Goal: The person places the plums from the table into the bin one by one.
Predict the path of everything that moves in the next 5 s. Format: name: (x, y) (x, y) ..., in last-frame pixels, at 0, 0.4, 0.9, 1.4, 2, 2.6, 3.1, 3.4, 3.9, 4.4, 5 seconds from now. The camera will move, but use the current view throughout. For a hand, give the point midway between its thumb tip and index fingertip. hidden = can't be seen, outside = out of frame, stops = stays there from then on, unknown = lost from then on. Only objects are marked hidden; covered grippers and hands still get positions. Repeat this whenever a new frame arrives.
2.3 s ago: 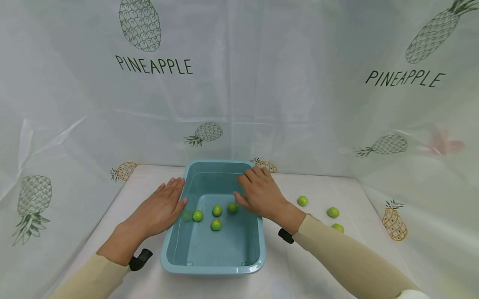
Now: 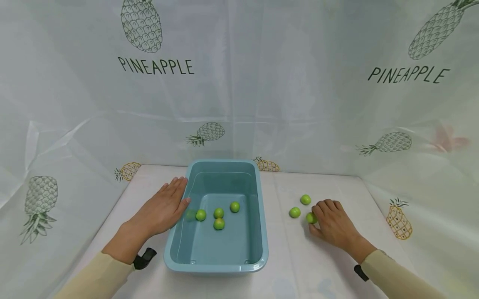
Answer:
green plum: (311, 218) (307, 210) (304, 203) (292, 195) (266, 186) (220, 215) (216, 220) (216, 220) (216, 220) (217, 235) (217, 235)
right hand: (318, 221) (315, 212) (311, 206) (298, 198) (270, 189) (224, 218) (219, 225) (220, 224) (220, 224) (220, 221) (260, 187)

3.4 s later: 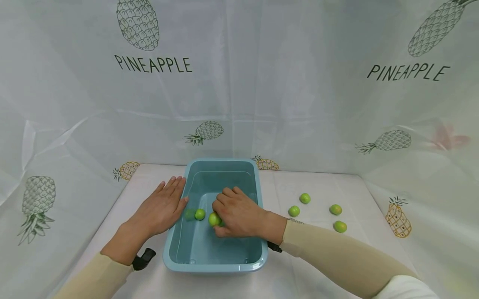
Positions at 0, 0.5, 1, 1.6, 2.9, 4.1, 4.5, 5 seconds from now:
green plum: (215, 219) (215, 219) (216, 235) stops
green plum: (305, 198) (305, 198) (305, 198) (305, 198) (304, 198) (301, 190) (292, 185) (278, 175)
right hand: (218, 224) (219, 224) (219, 220) (259, 186) (310, 200) (307, 193) (297, 188) (282, 178)

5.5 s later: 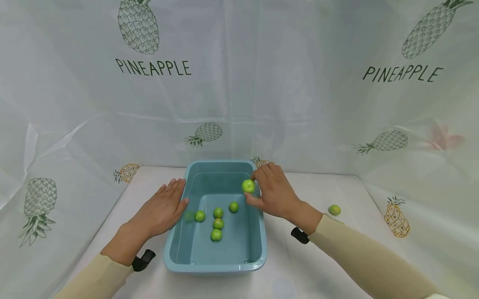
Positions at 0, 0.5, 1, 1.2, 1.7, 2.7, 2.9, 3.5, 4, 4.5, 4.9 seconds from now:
green plum: (249, 186) (234, 207) (235, 205) (234, 204) (228, 227) stops
green plum: (335, 210) (335, 210) (335, 210) (335, 210) (335, 210) (335, 210) (335, 210) (335, 210) (333, 209) (333, 209) (334, 199)
right hand: (252, 189) (236, 211) (237, 210) (236, 210) (236, 209) (303, 189) (317, 193) (348, 207) (343, 213) (344, 213) (342, 202)

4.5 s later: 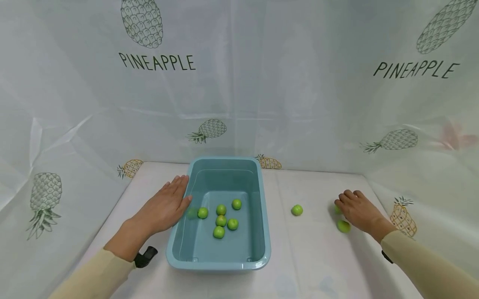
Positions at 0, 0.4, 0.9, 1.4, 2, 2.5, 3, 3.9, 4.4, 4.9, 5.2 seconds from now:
green plum: (339, 208) (340, 199) (329, 184) (310, 179) (279, 172) (244, 178) (230, 187) (227, 213) stops
right hand: (349, 213) (347, 202) (338, 188) (318, 183) (285, 174) (249, 179) (235, 190) (237, 195) (253, 184) (315, 190) (334, 205)

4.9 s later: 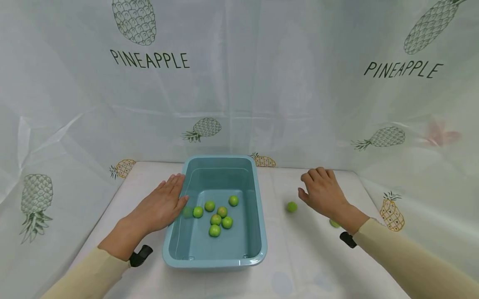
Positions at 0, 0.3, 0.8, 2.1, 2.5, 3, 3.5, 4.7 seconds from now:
green plum: (335, 222) (335, 222) (336, 222) (321, 199) (310, 192) (295, 185) (274, 176) (227, 171)
right hand: (308, 187) (327, 201) (343, 224) (329, 203) (318, 197) (303, 190) (282, 180) (232, 176)

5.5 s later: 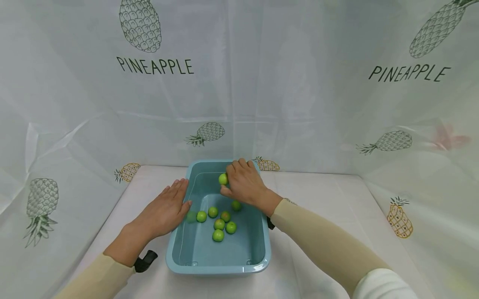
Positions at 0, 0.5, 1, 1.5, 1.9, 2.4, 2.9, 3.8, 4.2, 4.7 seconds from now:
green plum: (224, 179) (236, 195) stops
green plum: (295, 212) (295, 212) (295, 212) (295, 212) (296, 212) (297, 207) (296, 191) (287, 184) (278, 179) (252, 176)
right hand: (230, 184) (230, 183) (254, 169) (288, 195) (300, 211) (304, 208) (303, 193) (293, 186) (284, 180) (255, 178)

